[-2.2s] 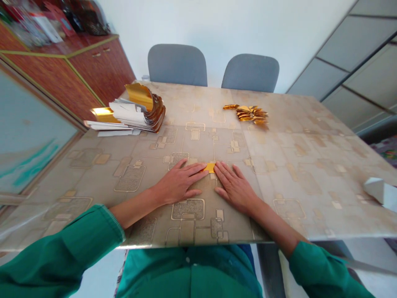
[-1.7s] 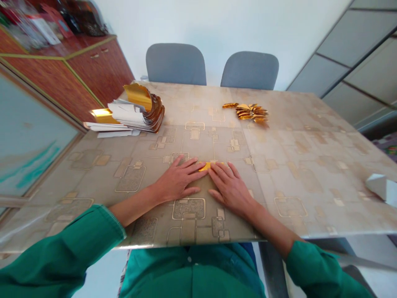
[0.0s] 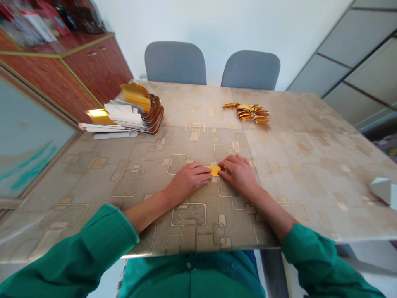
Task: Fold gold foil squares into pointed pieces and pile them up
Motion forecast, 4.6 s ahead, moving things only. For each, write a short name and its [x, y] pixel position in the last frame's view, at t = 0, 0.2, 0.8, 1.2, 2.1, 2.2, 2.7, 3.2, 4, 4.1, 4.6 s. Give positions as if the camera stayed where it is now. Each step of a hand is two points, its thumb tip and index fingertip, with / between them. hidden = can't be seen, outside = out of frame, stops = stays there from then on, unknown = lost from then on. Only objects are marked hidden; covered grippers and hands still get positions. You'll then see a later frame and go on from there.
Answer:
left hand: [210, 180]/[212, 177] [210, 179]/[212, 177] [209, 175]/[211, 166] [208, 180]/[208, 170] [205, 183]/[203, 177] [204, 182]/[203, 177] [209, 183]/[206, 182] [206, 179]/[201, 180] [206, 179]/[200, 180] [206, 179]/[200, 180] [207, 178]/[204, 175]
right hand: [221, 169]/[220, 166] [219, 169]/[218, 167] [224, 171]/[220, 163] [221, 170]/[216, 164] [214, 181]/[215, 181] [213, 183]/[214, 181] [221, 181]/[219, 181] [222, 175]/[224, 179] stops

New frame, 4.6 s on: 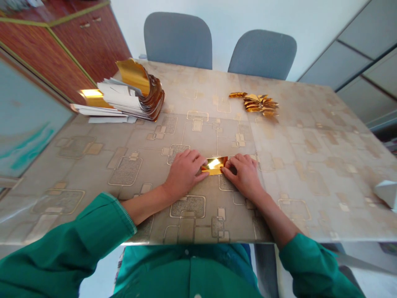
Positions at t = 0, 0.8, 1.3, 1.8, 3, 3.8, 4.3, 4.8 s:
gold foil square with white backing: [215, 166] [215, 163] [215, 163] [214, 163] [209, 166] [212, 168] [211, 172] [214, 175]
left hand: [208, 170]/[205, 167] [217, 183]/[215, 181] [210, 181]/[216, 175] [209, 183]/[215, 175] [203, 176]/[203, 171] [202, 179]/[206, 177] [201, 180]/[201, 180] [206, 187]/[210, 177]
right hand: [223, 167]/[227, 171] [226, 165]/[229, 169] [227, 164]/[228, 167] [221, 183]/[218, 171] [218, 161]/[219, 164] [214, 172]/[211, 166] [223, 179]/[212, 176] [225, 185]/[212, 176]

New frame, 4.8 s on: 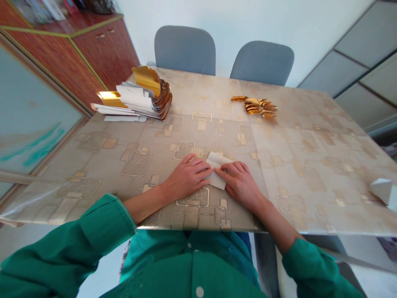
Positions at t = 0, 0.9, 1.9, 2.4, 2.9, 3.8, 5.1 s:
left hand: [210, 180]/[213, 172] [214, 184]/[216, 173] [213, 182]/[214, 175] [211, 183]/[215, 169] [209, 190]/[215, 175] [210, 185]/[214, 175] [211, 170]/[213, 158]
right hand: [227, 179]/[214, 171] [219, 157]/[219, 152] [218, 171]/[221, 167] [223, 164]/[221, 166] [226, 164]/[224, 160] [222, 168]/[215, 167] [219, 171]/[217, 163]

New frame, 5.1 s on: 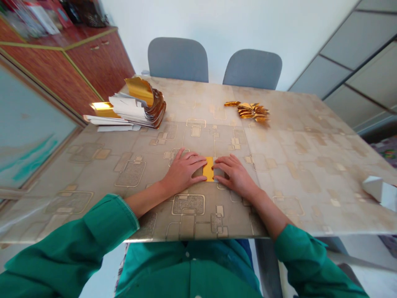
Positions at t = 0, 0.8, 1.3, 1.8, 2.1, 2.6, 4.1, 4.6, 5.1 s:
left hand: [206, 177]/[208, 164] [201, 174]/[210, 173] [208, 173]/[209, 175] [211, 171]/[207, 173] [213, 174]/[207, 173] [213, 172]/[207, 172] [211, 170]/[209, 171] [202, 183]/[210, 178] [206, 178]/[212, 176]
right hand: [215, 177]/[212, 169] [213, 178]/[211, 180] [214, 182]/[214, 183] [214, 180]/[216, 182] [215, 180]/[218, 179] [217, 182]/[212, 178] [216, 191]/[212, 181] [217, 189]/[212, 181] [218, 182]/[216, 181]

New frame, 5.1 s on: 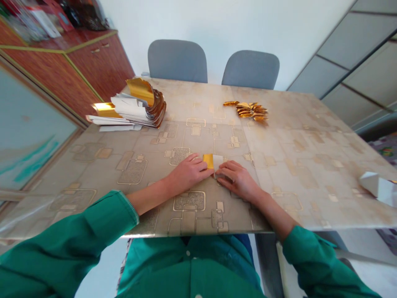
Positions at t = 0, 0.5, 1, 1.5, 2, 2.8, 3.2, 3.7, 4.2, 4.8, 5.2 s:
left hand: [206, 175]/[212, 173] [209, 179]/[212, 174] [210, 176]/[212, 175] [208, 176]/[211, 175] [206, 188]/[212, 178] [206, 190]/[214, 180] [207, 191]/[214, 179] [206, 193]/[214, 180] [206, 193]/[213, 180] stops
right hand: [218, 179]/[216, 178] [218, 179]/[216, 175] [218, 180]/[215, 176] [220, 177]/[217, 178] [214, 172]/[217, 172] [212, 172]/[217, 169] [216, 169]/[220, 168] [223, 175]/[217, 175] [215, 177]/[209, 176] [206, 171]/[211, 173] [206, 168]/[210, 172]

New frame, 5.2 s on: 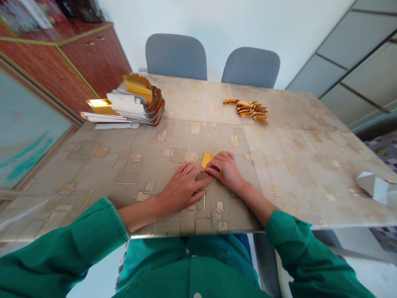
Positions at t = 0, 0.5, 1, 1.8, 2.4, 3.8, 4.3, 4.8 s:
left hand: [204, 190]/[212, 179] [204, 191]/[211, 179] [203, 191]/[211, 178] [202, 186]/[208, 172] [200, 180]/[206, 169] [202, 173]/[203, 170] [203, 173]/[202, 172] [203, 180]/[202, 172]
right hand: [206, 167]/[209, 172] [211, 171]/[212, 173] [218, 168]/[217, 171] [216, 170]/[212, 171] [215, 180]/[206, 175] [210, 177]/[210, 174] [208, 180]/[209, 172] [209, 171]/[212, 172]

